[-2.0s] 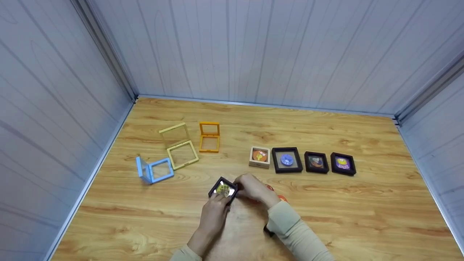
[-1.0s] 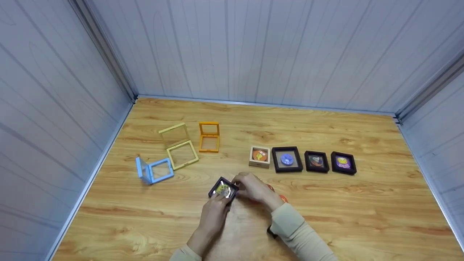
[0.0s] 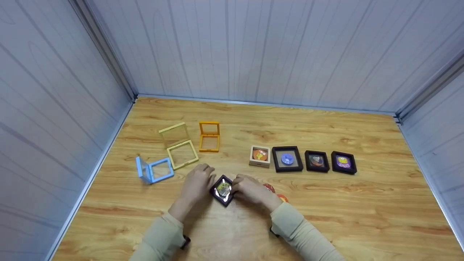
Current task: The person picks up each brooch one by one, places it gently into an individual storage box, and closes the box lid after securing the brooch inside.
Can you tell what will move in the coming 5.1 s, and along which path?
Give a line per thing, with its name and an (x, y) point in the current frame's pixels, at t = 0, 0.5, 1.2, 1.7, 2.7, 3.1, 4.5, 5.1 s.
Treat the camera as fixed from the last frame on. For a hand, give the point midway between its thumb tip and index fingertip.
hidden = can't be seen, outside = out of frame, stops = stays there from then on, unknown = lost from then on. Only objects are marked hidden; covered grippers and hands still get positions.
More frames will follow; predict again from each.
black display box with green-gold brooch: (224, 190) (230, 180) (231, 172) (231, 168) (232, 158) stops
orange display box: (210, 140) (210, 140) (212, 141) (211, 141) (211, 179) (222, 194) (227, 201) (227, 201)
left hand: (212, 170) (207, 129) (204, 125) (200, 126) (198, 164) (209, 178) (214, 187) (214, 187)
right hand: (228, 194) (231, 188) (230, 180) (229, 175) (230, 165) (231, 164) (246, 184) (253, 195)

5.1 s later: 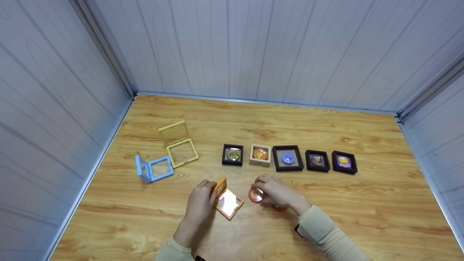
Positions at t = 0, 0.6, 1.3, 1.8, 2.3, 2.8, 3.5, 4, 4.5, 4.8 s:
red round brooch with orange center: (256, 194) (256, 195) (250, 196) (238, 197) (229, 200) stops
right hand: (253, 194) (253, 194) (247, 194) (235, 195) (226, 199) (225, 202) (230, 197) (238, 199) stops

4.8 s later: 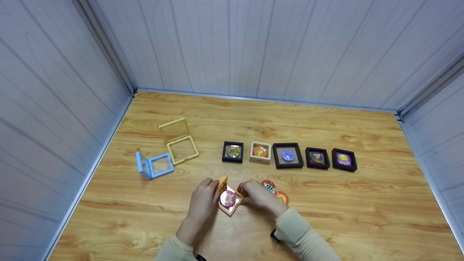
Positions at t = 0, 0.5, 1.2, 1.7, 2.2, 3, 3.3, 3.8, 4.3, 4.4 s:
orange display box: (228, 197) (229, 198) (228, 196) (228, 196) (228, 195) (218, 190) (214, 184) (211, 172) (209, 161) (209, 159)
red round brooch with orange center: (228, 199) (228, 199) (228, 199) (228, 199) (228, 196) (218, 190) (215, 184) (211, 172) (209, 160) (209, 159)
left hand: (217, 184) (224, 191) (232, 200) (233, 202) (230, 204) (215, 197) (211, 191) (205, 179) (202, 167) (202, 164)
right hand: (237, 197) (236, 197) (236, 195) (236, 196) (247, 194) (271, 195) (274, 199) (273, 199) (277, 203) (277, 204)

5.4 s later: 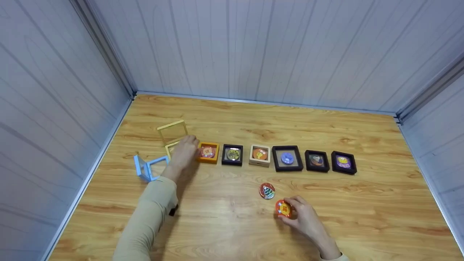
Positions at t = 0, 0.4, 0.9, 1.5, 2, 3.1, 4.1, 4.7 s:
pale yellow display box: (175, 144) (175, 144) (180, 148) (179, 153) (183, 162) (231, 194) (239, 201) (239, 202)
red and yellow round brooch: (283, 209) (283, 209) (281, 211) (281, 210) (282, 211) (274, 205) (247, 200) (244, 203)
left hand: (196, 145) (169, 125) (163, 133) (159, 138) (160, 146) (211, 177) (223, 185) (223, 184)
right hand: (280, 207) (279, 207) (276, 209) (276, 209) (277, 210) (269, 204) (242, 199) (239, 202)

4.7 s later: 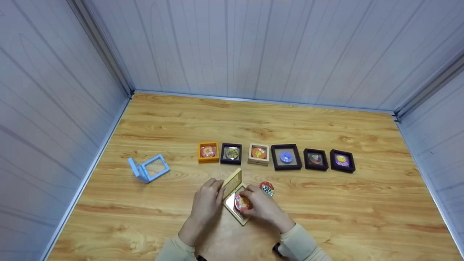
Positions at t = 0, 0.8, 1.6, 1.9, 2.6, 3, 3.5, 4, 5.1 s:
left hand: (222, 183) (223, 185) (223, 185) (223, 185) (229, 191) (240, 203) (245, 216) (242, 217) (230, 214)
right hand: (238, 201) (236, 202) (253, 203) (256, 203) (256, 204) (256, 203) (256, 203) (255, 203) (264, 189)

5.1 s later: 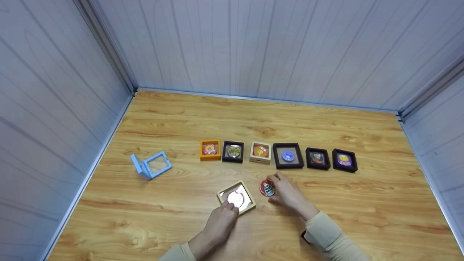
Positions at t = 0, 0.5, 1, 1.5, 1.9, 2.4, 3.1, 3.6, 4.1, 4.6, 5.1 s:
pale yellow display box: (236, 199) (224, 196) (204, 187) (188, 177) (184, 171) (181, 159) (182, 151) stops
light blue display box: (153, 165) (153, 165) (153, 165) (153, 165) (153, 165) (147, 165) (145, 165) (145, 165) (145, 165) (147, 166) (145, 171)
red and yellow round brooch: (236, 199) (223, 196) (204, 188) (187, 178) (183, 171) (181, 159) (180, 151) stops
Christmas tree round brooch: (268, 188) (267, 189) (269, 193) (272, 199) (275, 202) (276, 206) stops
left hand: (232, 211) (216, 207) (196, 198) (179, 189) (174, 182) (172, 169) (172, 161) (166, 156) (142, 156) (130, 164) (128, 175)
right hand: (266, 187) (263, 189) (265, 193) (268, 197) (271, 201) (272, 206) stops

